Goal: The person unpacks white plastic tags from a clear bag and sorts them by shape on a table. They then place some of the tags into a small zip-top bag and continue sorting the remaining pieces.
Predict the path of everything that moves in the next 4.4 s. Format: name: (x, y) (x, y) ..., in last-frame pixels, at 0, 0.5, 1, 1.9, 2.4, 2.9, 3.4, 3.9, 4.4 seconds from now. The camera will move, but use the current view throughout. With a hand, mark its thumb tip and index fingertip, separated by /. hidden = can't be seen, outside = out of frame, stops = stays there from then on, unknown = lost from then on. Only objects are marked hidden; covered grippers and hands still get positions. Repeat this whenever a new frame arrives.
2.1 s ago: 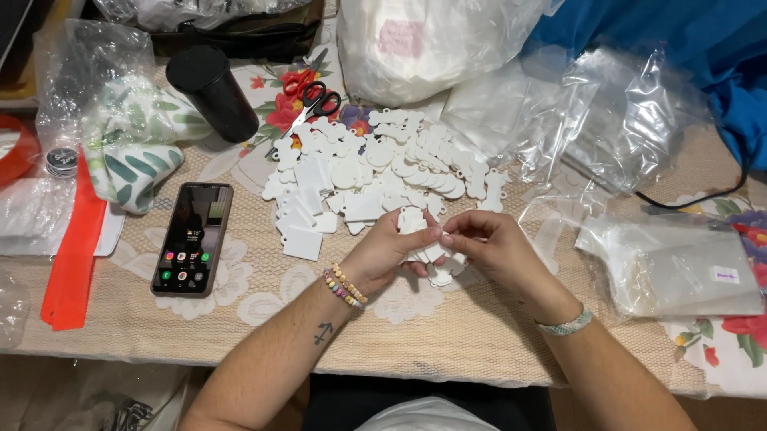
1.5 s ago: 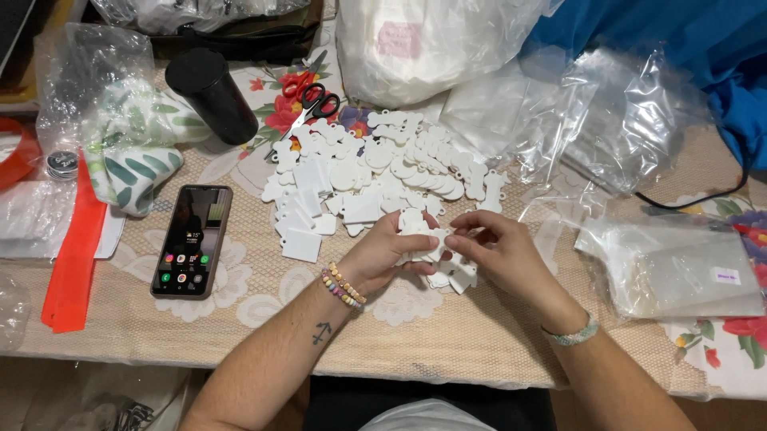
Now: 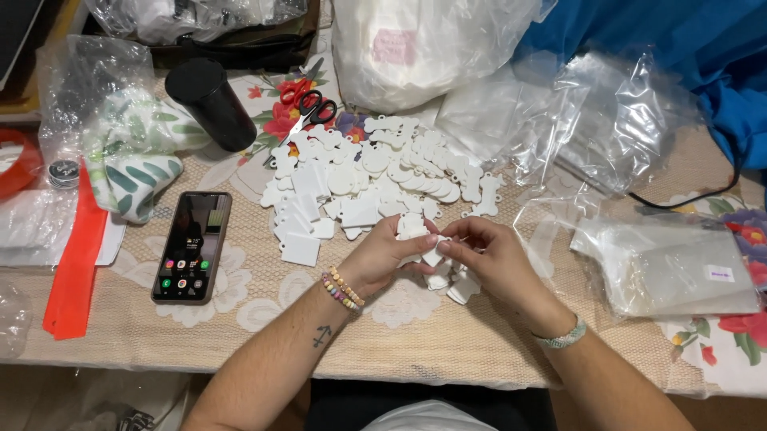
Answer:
bunch of white plastic tags: (417, 237) (417, 243) (409, 243) (419, 243) (407, 240) (425, 253) (412, 238) (408, 248) (431, 244)
left hand: (440, 238)/(439, 232) (440, 245)/(446, 242) (424, 235)/(438, 238) (443, 236)/(444, 250) (416, 225)/(432, 228) (448, 251)/(446, 271) (413, 232)/(427, 222) (424, 222)/(434, 228) (437, 233)/(439, 244)
right hand: (437, 251)/(441, 237) (446, 250)/(457, 240) (467, 275)/(471, 261) (441, 246)/(445, 229) (461, 270)/(459, 261) (436, 249)/(438, 242) (465, 280)/(470, 258) (458, 255)/(458, 242) (432, 243)/(432, 227)

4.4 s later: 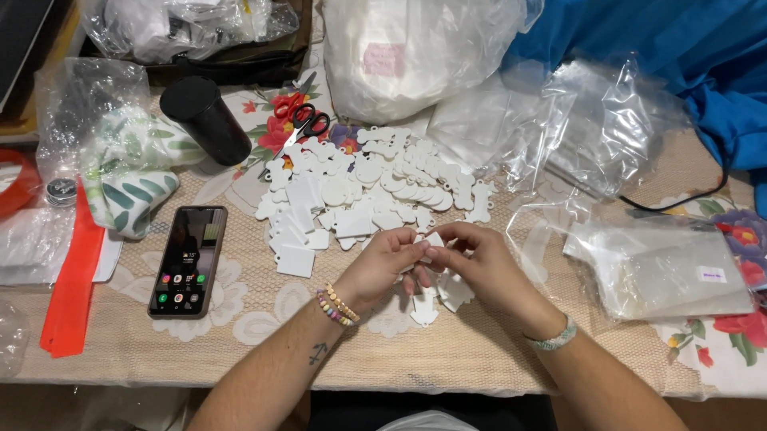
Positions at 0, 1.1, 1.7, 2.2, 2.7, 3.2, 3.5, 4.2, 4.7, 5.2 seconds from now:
small clear plastic bag: (543, 233) (543, 233) (543, 233) (543, 233) (543, 233) (530, 227) (505, 172) (422, 241) (480, 201) (493, 135)
bunch of white plastic tags: (423, 255) (430, 274) (435, 301) stops
left hand: (430, 243)/(432, 254) (440, 264)/(428, 280) (418, 242)/(423, 212) (432, 261)/(438, 231) (442, 354)/(430, 273) (436, 297)/(406, 207) (429, 252)/(433, 233) (404, 197)/(399, 202) (399, 212)/(408, 180) (389, 212)/(391, 189)
right hand: (424, 254)/(425, 238) (438, 278)/(441, 252) (433, 304)/(440, 289) (442, 301)/(438, 284) (496, 299)/(501, 271) (620, 193)/(594, 199) (593, 60)/(578, 64) (425, 226)/(425, 216) (553, 123)/(550, 127) (579, 106)/(583, 131)

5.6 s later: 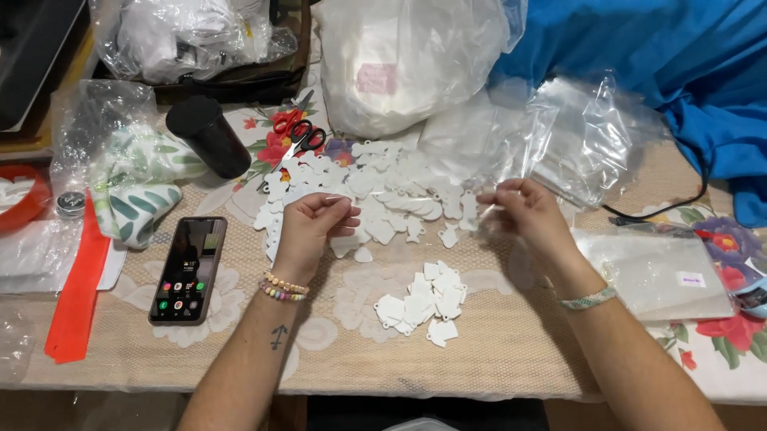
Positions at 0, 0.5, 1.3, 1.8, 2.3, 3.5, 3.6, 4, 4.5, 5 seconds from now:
small clear plastic bag: (419, 204) (422, 212) (422, 212) (422, 212) (422, 212) (422, 212) (422, 212) (422, 212) (432, 209) (467, 179)
pack of clear bags with label: (653, 275) (653, 275) (667, 271) (671, 266) (680, 265) (673, 244) (648, 256) stops
left hand: (348, 203)/(345, 202) (351, 192)/(328, 163) (540, 269)/(546, 245) (568, 289)/(601, 224) (573, 279)/(593, 219) (561, 232)/(569, 199) (545, 218)/(558, 187) (374, 237)/(381, 192) (405, 224)/(389, 164) (424, 158)/(429, 149)
right hand: (500, 197)/(500, 190) (586, 292)/(620, 263) (695, 286)/(735, 271) (631, 330)/(632, 235) (602, 332)/(603, 243) (669, 257)/(646, 255) (663, 265)/(629, 259) (467, 244)/(490, 220) (475, 221)/(486, 177) (494, 183)/(538, 99)

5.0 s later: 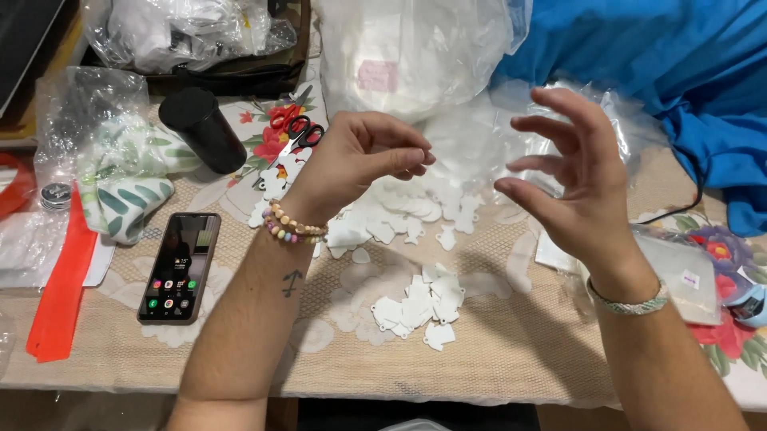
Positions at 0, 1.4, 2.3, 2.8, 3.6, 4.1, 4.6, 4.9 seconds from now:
small clear plastic bag: (467, 180) (480, 133) (470, 212) (473, 228) (274, 135) (278, 146) (278, 150) (269, 150)
left hand: (426, 157)/(431, 148) (342, 105)/(339, 88) (426, 163)/(431, 153) (417, 205)/(423, 211) (180, 69)/(188, 63) (191, 61)/(188, 63) (185, 62)/(186, 61) (170, 60)/(173, 62)
right hand: (498, 185)/(546, 100) (585, 102)/(584, 99) (490, 172)/(493, 173) (481, 205)/(489, 197) (516, 279)/(512, 257) (433, 337)/(424, 271) (476, 131)/(504, 112) (465, 127)/(484, 120)

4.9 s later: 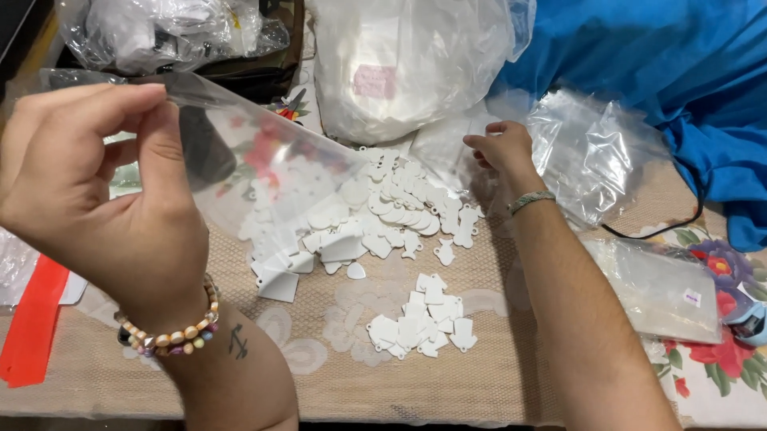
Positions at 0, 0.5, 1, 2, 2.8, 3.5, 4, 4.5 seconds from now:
small clear plastic bag: (264, 174) (261, 176) (308, 190) (380, 205) (442, 236) (476, 235) (430, 237) (432, 234)
left hand: (152, 84)/(155, 86) (141, 90)/(148, 93) (242, 117)/(267, 111) (345, 144)/(330, 153) (450, 258)/(383, 252) (516, 313)/(478, 309) (482, 272)/(472, 285) (469, 278)/(457, 293)
right hand: (467, 139)/(487, 131) (464, 141)/(473, 149) (408, 330)/(406, 300) (418, 311)/(426, 299) (492, 216)/(472, 248) (466, 221)/(499, 251) (444, 220)/(430, 246) (463, 232)/(434, 238)

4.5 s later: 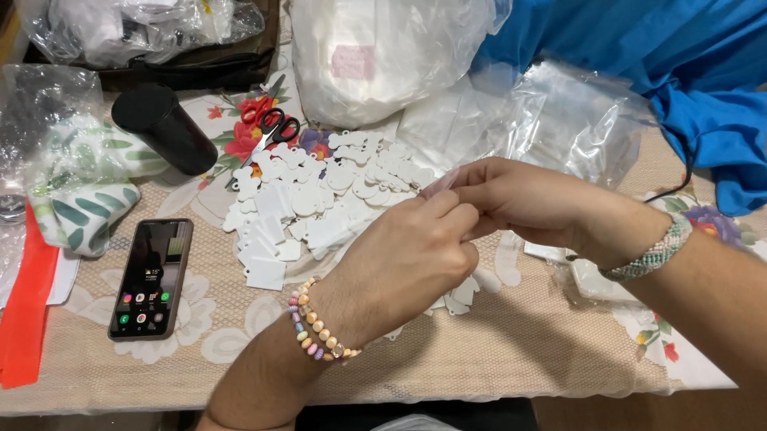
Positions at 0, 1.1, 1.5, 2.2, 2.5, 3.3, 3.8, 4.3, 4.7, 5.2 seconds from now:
small clear plastic bag: (413, 210) (388, 238) (392, 227) (415, 192) (414, 200) (405, 165) (402, 159) stops
bunch of white plastic tags: (384, 297) (384, 297) (384, 297) (384, 297) (384, 297) (384, 297) (358, 317) (364, 316) (370, 321) (385, 308)
left hand: (453, 251)/(442, 267) (424, 177)/(370, 203) (427, 189)/(376, 195) (433, 221)/(380, 219) (431, 238)/(391, 227) (421, 187)/(362, 187) stops
right hand: (444, 206)/(416, 214) (452, 314)/(459, 277) (455, 311)/(454, 296) (428, 155)/(439, 119) (423, 175)/(435, 146) (386, 347)/(387, 330) (365, 321)/(353, 305) (380, 311)/(376, 312) (371, 309)/(366, 331) (397, 317)/(375, 299)

